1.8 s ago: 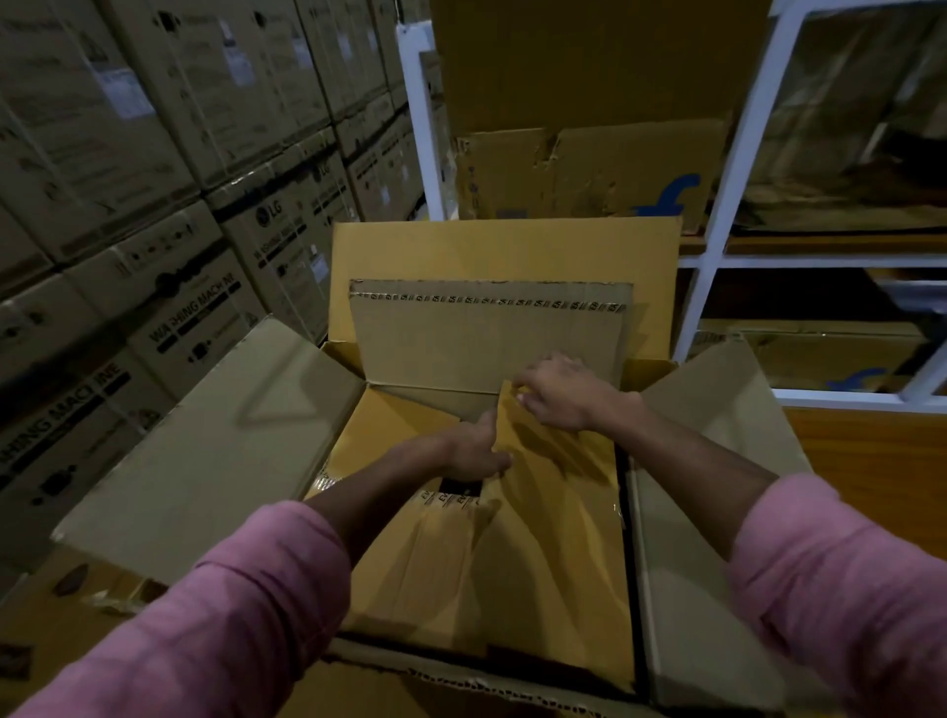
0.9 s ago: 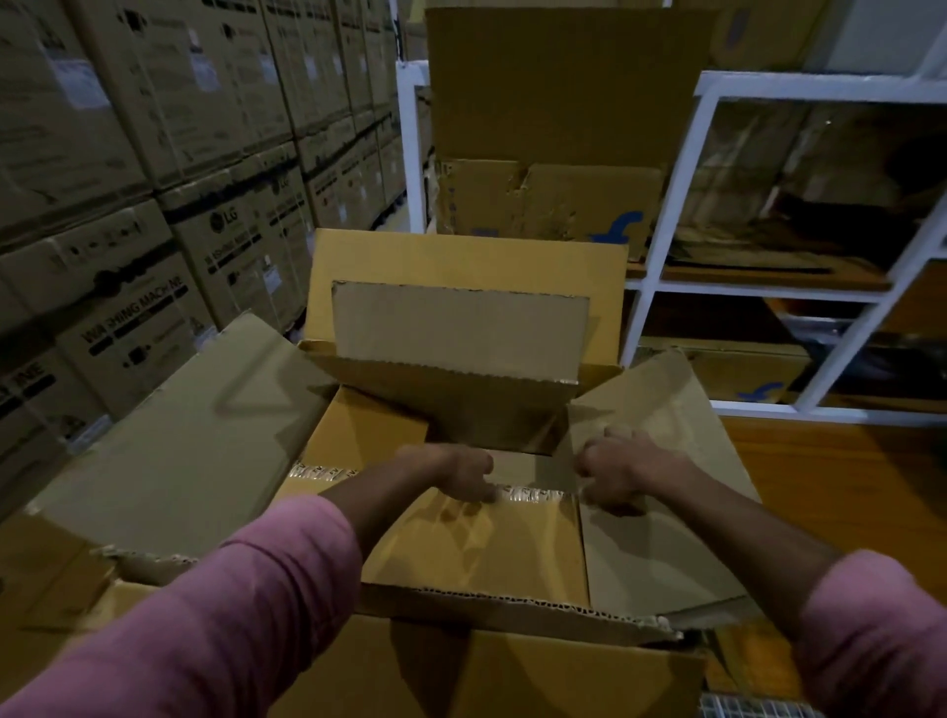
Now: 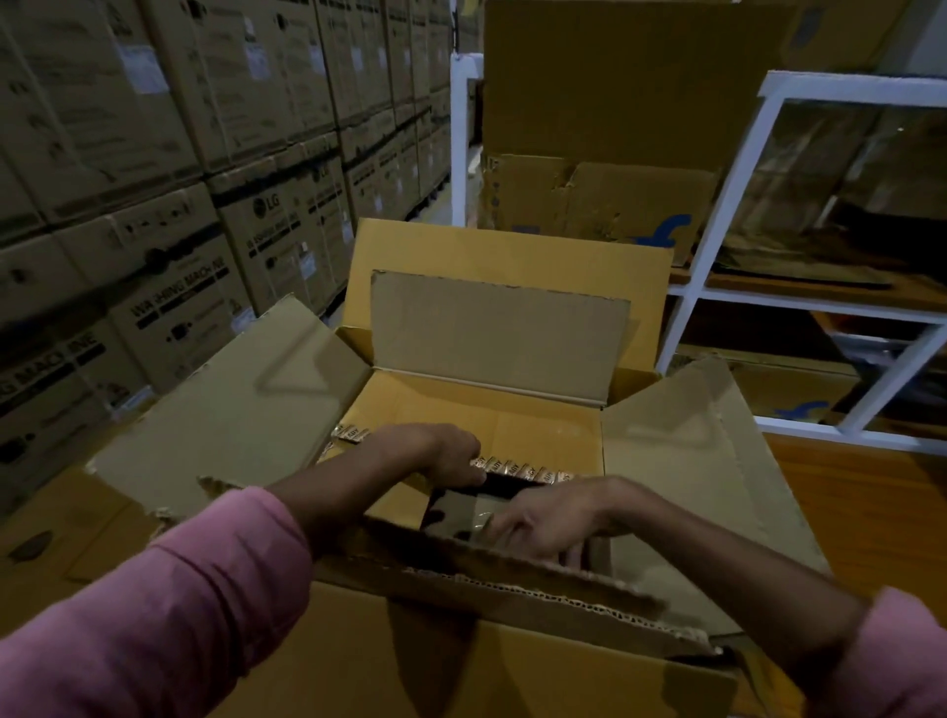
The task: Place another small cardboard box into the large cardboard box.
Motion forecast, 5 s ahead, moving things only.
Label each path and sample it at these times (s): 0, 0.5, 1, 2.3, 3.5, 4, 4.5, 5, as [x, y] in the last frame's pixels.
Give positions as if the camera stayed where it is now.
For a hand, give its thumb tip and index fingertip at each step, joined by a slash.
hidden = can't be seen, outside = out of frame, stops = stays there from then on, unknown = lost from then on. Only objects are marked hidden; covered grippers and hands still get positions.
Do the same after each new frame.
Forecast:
orange-brown cardboard box: [466, 489] [440, 506] [448, 515] [473, 499] [459, 485] [461, 496] [443, 512] [446, 505]
left hand: [483, 469]/[468, 453] [442, 562]/[432, 525] [441, 566]/[436, 547] [466, 505]/[465, 488] [335, 450]/[302, 414] [356, 457]/[336, 448] [359, 500]/[353, 470] [352, 490]/[357, 462]
right hand: [508, 559]/[480, 555] [457, 583]/[464, 577] [488, 528]/[489, 467] [513, 389]/[513, 354] [391, 486]/[387, 468] [392, 512]/[388, 513] [333, 579]/[346, 570] [403, 528]/[390, 530]

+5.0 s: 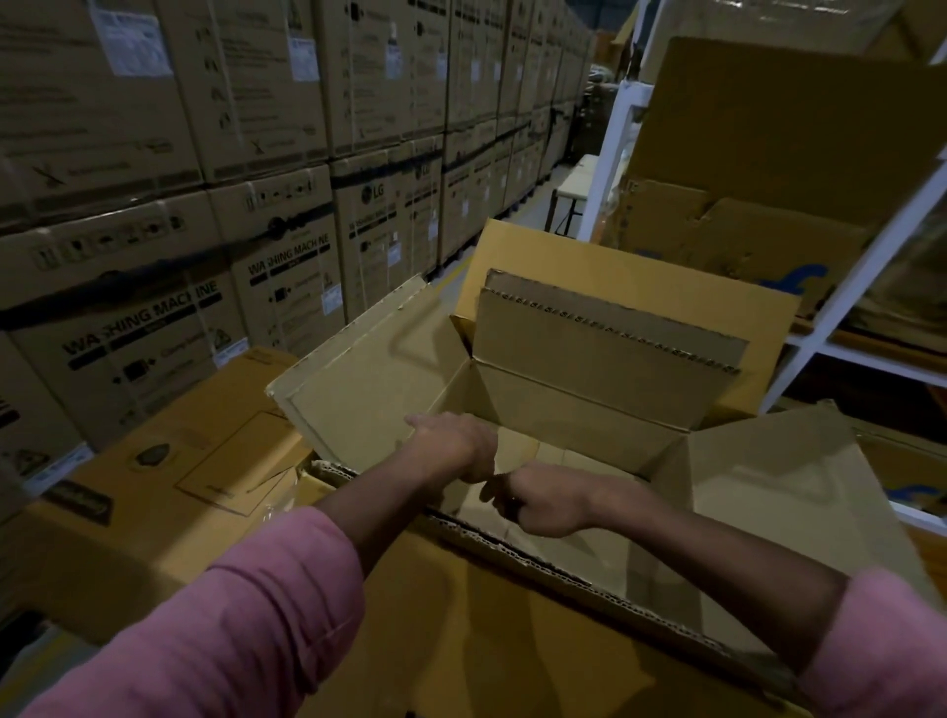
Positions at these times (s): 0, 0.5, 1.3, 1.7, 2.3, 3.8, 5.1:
orange-brown cardboard box: [555, 496] [563, 490] [563, 485] [564, 488] [562, 493] [585, 490] [586, 484]
left hand: [471, 462]/[472, 439] [508, 451]/[500, 444] [602, 395]/[587, 371] [594, 432]/[576, 391] [576, 451]/[557, 416] [634, 409]/[620, 366] [616, 415]/[597, 390]
right hand: [516, 507]/[497, 507] [558, 468]/[546, 440] [619, 392]/[626, 348] [620, 391]/[630, 346] [618, 386]/[626, 346] [651, 386]/[658, 351] [658, 415]/[658, 369]

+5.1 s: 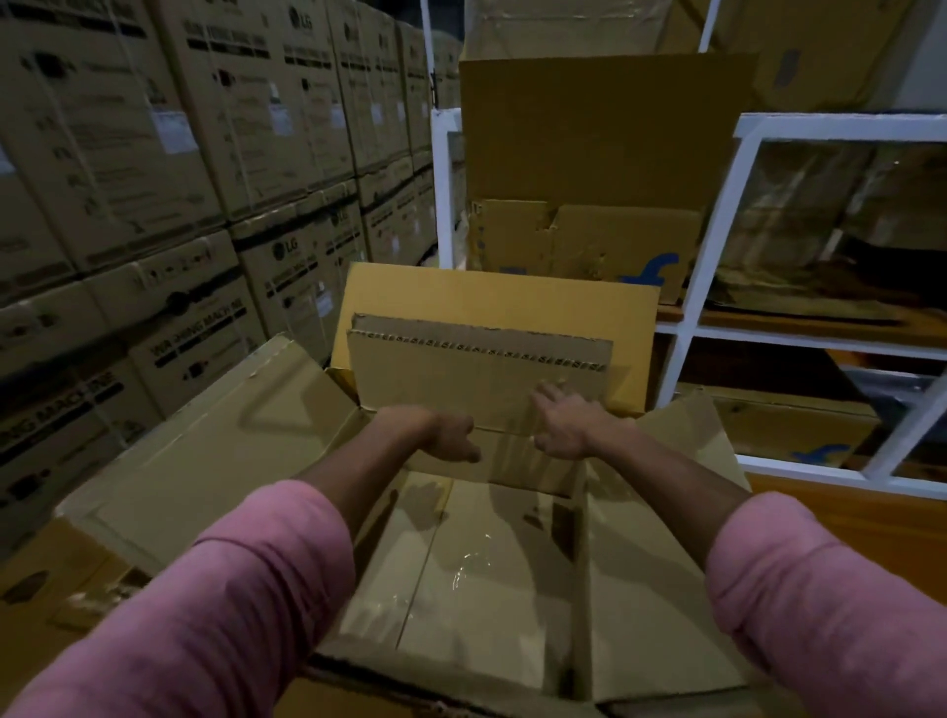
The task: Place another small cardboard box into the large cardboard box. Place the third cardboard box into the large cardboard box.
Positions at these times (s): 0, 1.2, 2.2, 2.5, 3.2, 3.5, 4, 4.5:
orange-brown cardboard box: [459, 533] [478, 524] [458, 533] stops
left hand: [479, 450]/[467, 424] [527, 434]/[509, 412] [705, 454]/[692, 390] [886, 566]/[857, 472] outside outside outside outside
right hand: [531, 439]/[530, 388] [548, 394]/[550, 381] [703, 418]/[705, 361] [902, 498]/[895, 450] outside outside outside outside

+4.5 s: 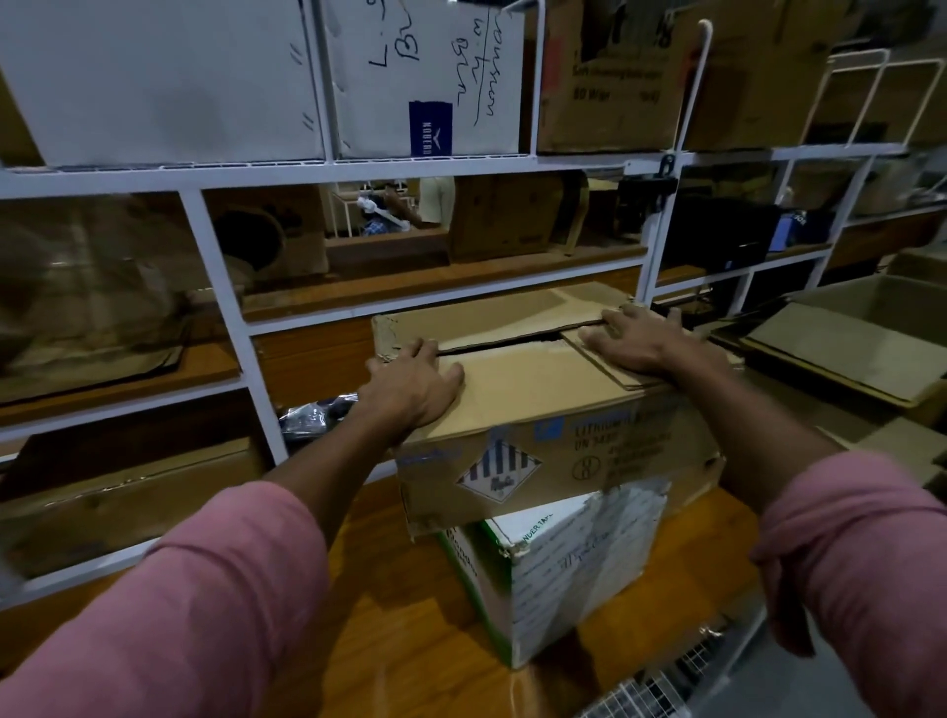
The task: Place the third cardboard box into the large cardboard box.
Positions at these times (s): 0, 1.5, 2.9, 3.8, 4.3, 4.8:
lithium battery cardboard box: [540, 407] [66, 459] outside outside outside outside
left hand: [461, 362]/[431, 339] outside unknown
right hand: [580, 324]/[605, 312] outside unknown

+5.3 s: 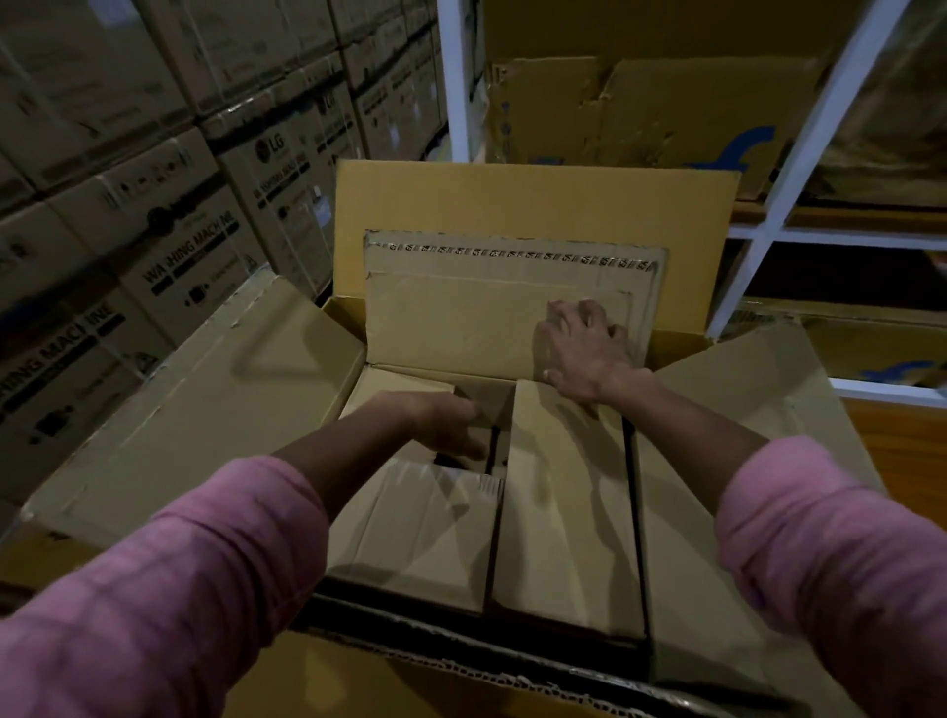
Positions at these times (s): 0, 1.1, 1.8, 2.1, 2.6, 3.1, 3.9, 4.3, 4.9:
lithium battery cardboard box: [481, 481] [486, 488] [492, 487] [493, 493] [477, 498] [465, 497] [474, 498] [464, 484] [462, 486]
left hand: [482, 452]/[478, 425] [531, 472]/[542, 472] [503, 505]/[501, 467] [528, 456]/[500, 454] [477, 490]/[465, 451] [451, 568]/[445, 523] [379, 523]/[334, 470] [338, 516]/[295, 463] [336, 517]/[297, 461]
right hand: [544, 375]/[545, 324] [530, 406]/[527, 412] [620, 486]/[604, 468] [588, 455]/[600, 482] [501, 640]/[471, 586] [481, 640]/[463, 587] [474, 626]/[441, 586] [359, 653]/[371, 600] [349, 644]/[356, 568]

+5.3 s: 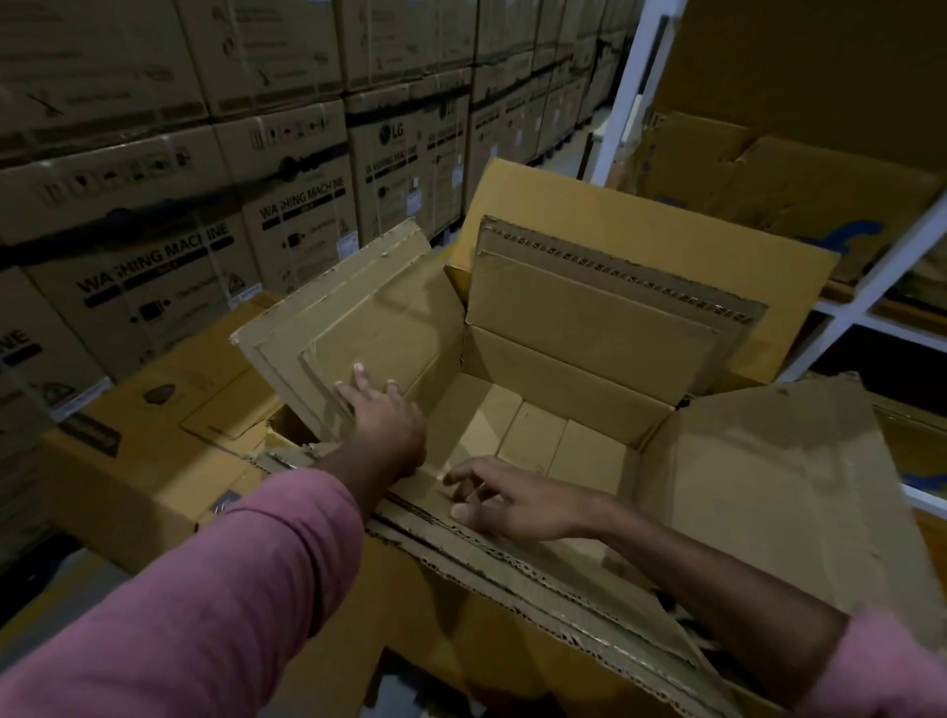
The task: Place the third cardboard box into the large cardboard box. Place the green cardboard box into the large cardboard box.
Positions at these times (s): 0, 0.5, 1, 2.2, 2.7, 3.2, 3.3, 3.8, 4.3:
lithium battery cardboard box: [533, 444] [535, 441] [537, 442] [521, 444] [518, 404] stops
left hand: [412, 443]/[402, 396] [452, 427]/[428, 409] [513, 421]/[489, 395] [600, 424]/[575, 377] [693, 480]/[654, 413] outside outside outside outside
right hand: [451, 507]/[446, 478] [470, 482]/[467, 480] [565, 411]/[579, 374] [628, 378]/[638, 327] [712, 450]/[719, 405] outside outside outside outside

